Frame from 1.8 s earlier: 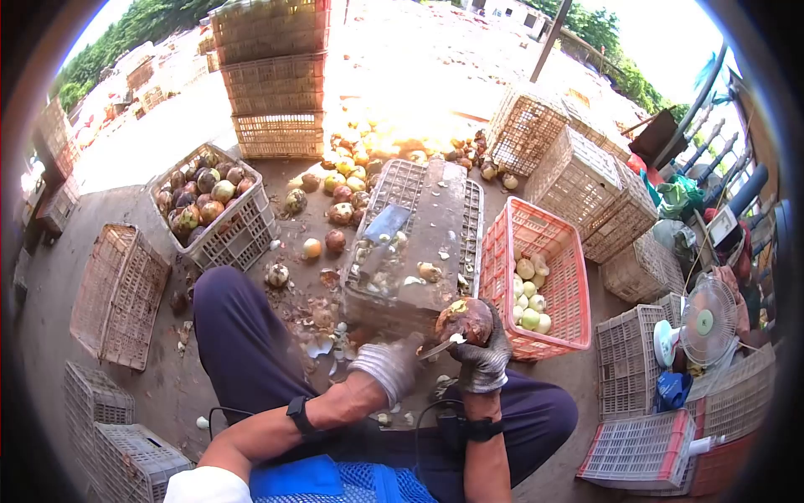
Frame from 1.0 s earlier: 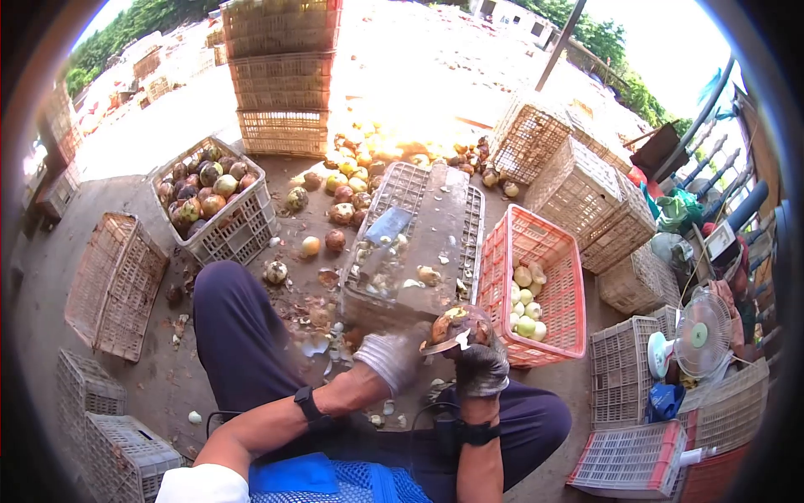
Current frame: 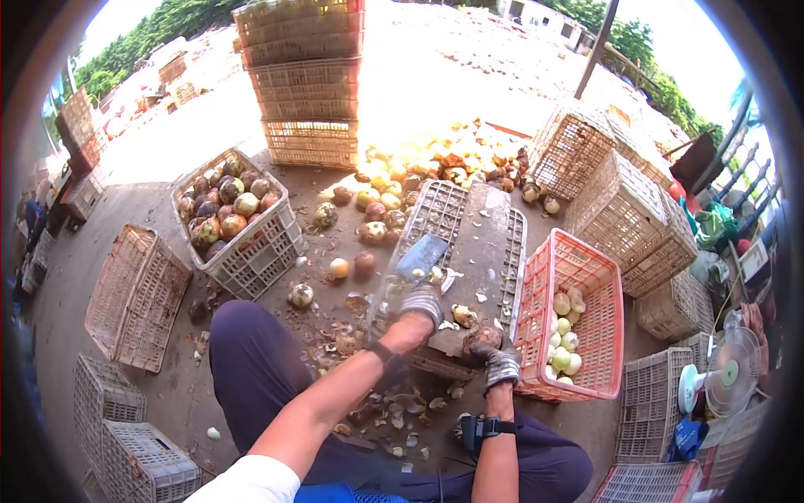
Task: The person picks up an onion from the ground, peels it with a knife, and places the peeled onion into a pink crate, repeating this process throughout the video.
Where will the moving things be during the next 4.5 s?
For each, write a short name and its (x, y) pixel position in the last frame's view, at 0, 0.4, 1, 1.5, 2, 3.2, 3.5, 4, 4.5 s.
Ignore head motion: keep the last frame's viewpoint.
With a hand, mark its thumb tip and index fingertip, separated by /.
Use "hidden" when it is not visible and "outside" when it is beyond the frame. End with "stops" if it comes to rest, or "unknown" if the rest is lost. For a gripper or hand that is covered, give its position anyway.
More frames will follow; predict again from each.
brown onion: (482, 342) (490, 339) (494, 340) (490, 341) (495, 343) (488, 349) (489, 348) (487, 354) (501, 353)
wide-bladed cleaver: (421, 258) (423, 257) (408, 228) (477, 319) (484, 343) (474, 298) (472, 280) (456, 292) (453, 293)
left hand: (435, 302)/(433, 295) (423, 303)/(417, 287) (395, 282)/(392, 279) (429, 382)/(430, 368) (441, 402)/(448, 376) (461, 343)/(480, 301) (447, 325)/(444, 304) (473, 361)/(482, 328) (442, 355)/(447, 339)
right hand: (476, 344)/(490, 330) (485, 336)/(500, 324) (499, 333)/(506, 326) (495, 334)/(504, 326) (500, 336)/(504, 330) (499, 352)/(510, 338) (500, 357)/(506, 342) (510, 357)/(502, 344) (496, 372)/(500, 369)

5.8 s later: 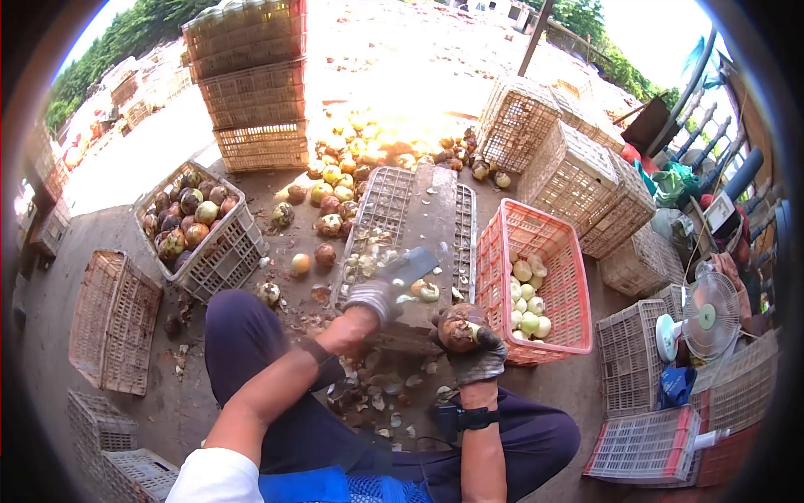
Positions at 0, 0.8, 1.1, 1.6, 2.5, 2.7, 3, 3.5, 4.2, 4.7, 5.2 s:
brown onion: (461, 328) (481, 326) (476, 327) (470, 323) (454, 311) (450, 312) (454, 316) (463, 316) (477, 320) stops
narrow peeling knife: hidden hidden hidden hidden (367, 308) (405, 332) (423, 314) (439, 342) (445, 346) (454, 349) (448, 345)
left hand: (403, 308)/(392, 296) (385, 291)/(373, 281) (390, 290)/(375, 286) (365, 293)/(355, 288) (372, 333)/(368, 318) (383, 348)/(387, 331) (395, 342)/(398, 319) (418, 378)/(407, 371) (426, 390)/(420, 380) (425, 382)/(426, 371) (419, 373)/(417, 366)
right hand: (479, 332)/(465, 316) (503, 329)/(488, 310) (498, 328)/(481, 312) (492, 322)/(474, 305) (481, 314)/(458, 294) (474, 312)/(452, 296) (475, 317)/(460, 300) (480, 323)/(473, 296) (479, 329)/(488, 302) (479, 335)/(492, 313) (491, 330)/(492, 300)

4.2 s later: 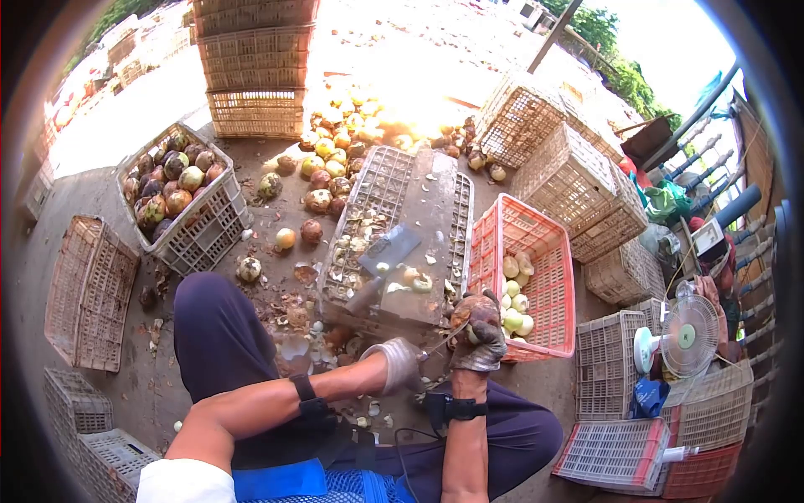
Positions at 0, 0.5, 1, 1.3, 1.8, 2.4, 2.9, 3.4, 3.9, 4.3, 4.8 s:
brown onion: (475, 319) (477, 319) (480, 322) (474, 328) (458, 354) (446, 368) (455, 377) (462, 366) (430, 367) stops
narrow peeling knife: (441, 343) (449, 347) (443, 342) (437, 335) (421, 349) (413, 349) (432, 361) (432, 347) (462, 322) (432, 257) (396, 247)
left hand: (417, 387)/(411, 376) (416, 379)/(417, 367) (410, 369)/(408, 361) (419, 336)/(418, 328) (400, 346)/(395, 335) (382, 330)/(383, 325) (396, 388)/(399, 383) (411, 347)/(426, 343) (422, 342)/(428, 326) (419, 333)/(422, 318) (390, 290)/(394, 286)
right hand: (477, 330)/(487, 302) (475, 335)/(488, 312) (491, 333)/(492, 301) (488, 333)/(485, 310) (472, 351)/(461, 335) (473, 355)/(440, 345) (487, 354)/(444, 352) (495, 355)/(458, 339) (466, 350)/(429, 334) (414, 372)/(417, 355) (420, 370)/(430, 348)

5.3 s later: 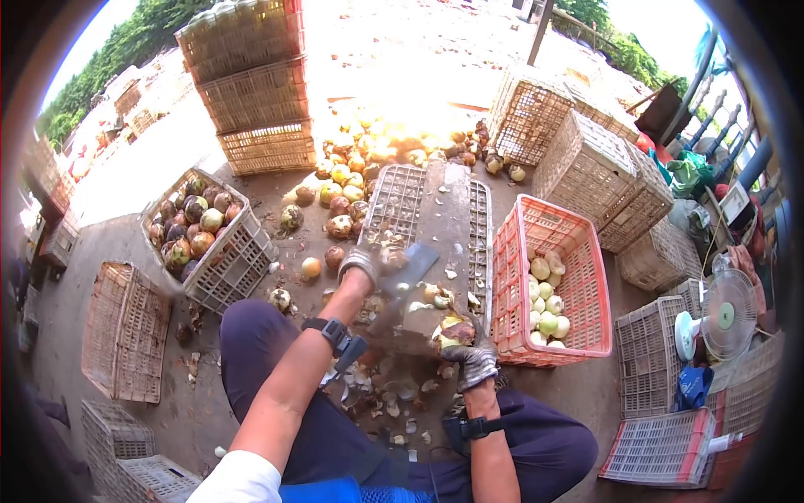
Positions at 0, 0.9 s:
left hand: (387, 267)/(374, 255) (399, 304)/(393, 296)
right hand: (443, 353)/(461, 322) (453, 335)/(477, 303)

